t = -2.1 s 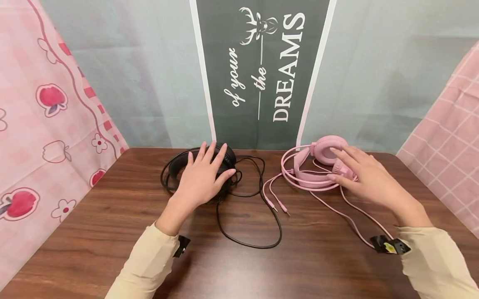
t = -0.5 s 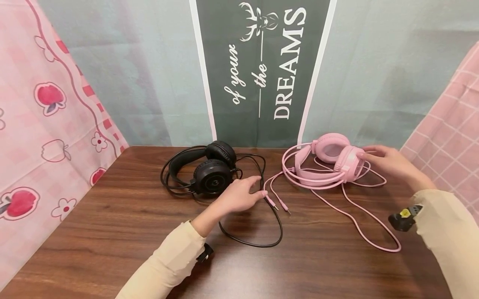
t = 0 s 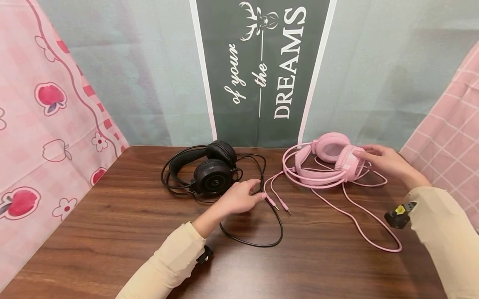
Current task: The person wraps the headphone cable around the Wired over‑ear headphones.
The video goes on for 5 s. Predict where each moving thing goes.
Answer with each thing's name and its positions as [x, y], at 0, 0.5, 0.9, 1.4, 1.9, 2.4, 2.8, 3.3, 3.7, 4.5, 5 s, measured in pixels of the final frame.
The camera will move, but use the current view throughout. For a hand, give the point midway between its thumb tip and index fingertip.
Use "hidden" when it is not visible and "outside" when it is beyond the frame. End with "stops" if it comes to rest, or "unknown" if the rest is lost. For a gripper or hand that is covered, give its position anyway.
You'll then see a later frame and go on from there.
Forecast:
pink wired over-ear headphones: [325, 161] [325, 162] [322, 162] [322, 163] [317, 164] [307, 168] [301, 169] stops
left hand: [268, 189] [266, 187] [265, 185] [262, 185] [260, 183] [258, 180] [259, 179] [262, 177] [262, 173] stops
right hand: [366, 152] [365, 152] [363, 154] [363, 156] [359, 159] [346, 163] [340, 165] [338, 167] [339, 166] [303, 176] [295, 183]

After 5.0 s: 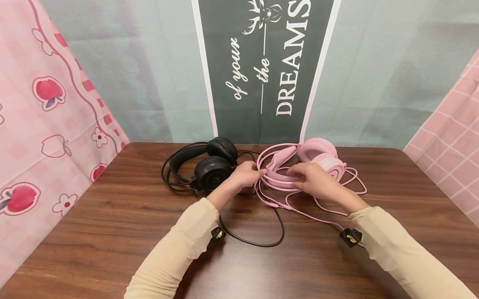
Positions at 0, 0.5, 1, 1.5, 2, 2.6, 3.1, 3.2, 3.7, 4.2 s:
left hand: [267, 170] [269, 171] [266, 172] [269, 176] [273, 180] [271, 185] [265, 179] [265, 178] [264, 176] [264, 174]
right hand: [297, 181] [299, 186] [295, 192] [295, 197] [295, 197] [295, 199] [296, 199] [297, 198] [297, 197] [299, 195]

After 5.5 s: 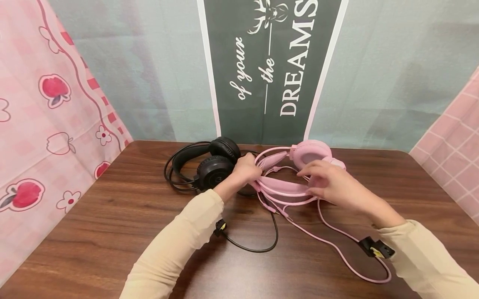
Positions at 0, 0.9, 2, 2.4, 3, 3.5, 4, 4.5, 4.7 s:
pink wired over-ear headphones: [298, 170] [292, 157] [265, 151] [258, 153] stops
left hand: [262, 170] [252, 155] [221, 148] [215, 150] stops
right hand: [310, 184] [351, 152] [350, 184] [345, 202] [347, 215] [352, 214] [363, 200] [366, 194] [367, 193]

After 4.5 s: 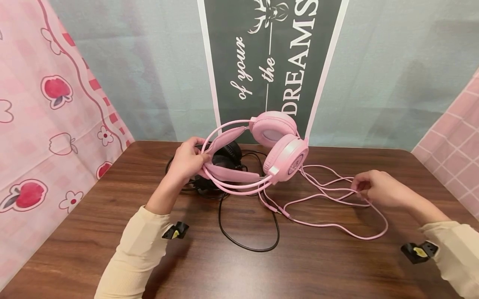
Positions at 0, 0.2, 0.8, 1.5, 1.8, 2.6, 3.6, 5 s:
pink wired over-ear headphones: [256, 154] [255, 154] [256, 156] [256, 157] [256, 158] [255, 159] [238, 140] [252, 146]
left hand: [213, 151] [212, 151] [212, 152] [213, 153] [212, 154] [213, 154] [196, 147] [211, 151]
right hand: [367, 194] [368, 193] [371, 193] [373, 192] [374, 190] [375, 188] [376, 190] [339, 184]

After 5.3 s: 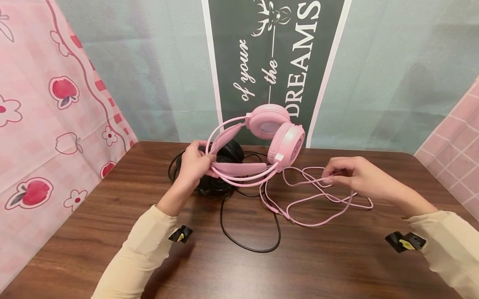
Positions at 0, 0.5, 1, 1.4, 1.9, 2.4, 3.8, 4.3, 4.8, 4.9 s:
pink wired over-ear headphones: [257, 147] [260, 147] [264, 150] [264, 156] [266, 160] [267, 165] [264, 176] [263, 177] stops
left hand: [217, 150] [221, 150] [225, 151] [227, 155] [229, 157] [227, 159] [225, 162] stops
right hand: [330, 183] [315, 174] [309, 163] [310, 157] [310, 153] [315, 155] [331, 159] [337, 161] [333, 152] [332, 148]

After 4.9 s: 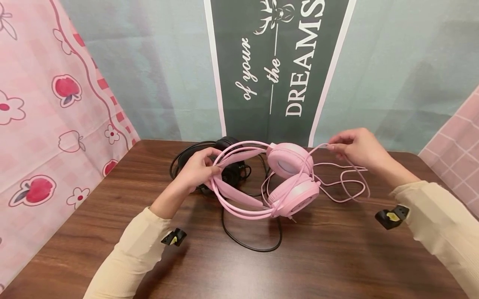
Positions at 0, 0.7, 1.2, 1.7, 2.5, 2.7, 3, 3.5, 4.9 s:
pink wired over-ear headphones: [266, 180] [278, 186] [285, 193] [288, 192] [279, 184] [274, 179] [270, 169] [268, 161] [250, 147]
left hand: [226, 164] [238, 167] [244, 171] [246, 170] [236, 168] [230, 165] [224, 161] [221, 157] [205, 153]
right hand: [335, 148] [319, 138] [314, 141] [313, 150] [330, 156] [337, 159] [343, 158] [344, 163] [350, 180]

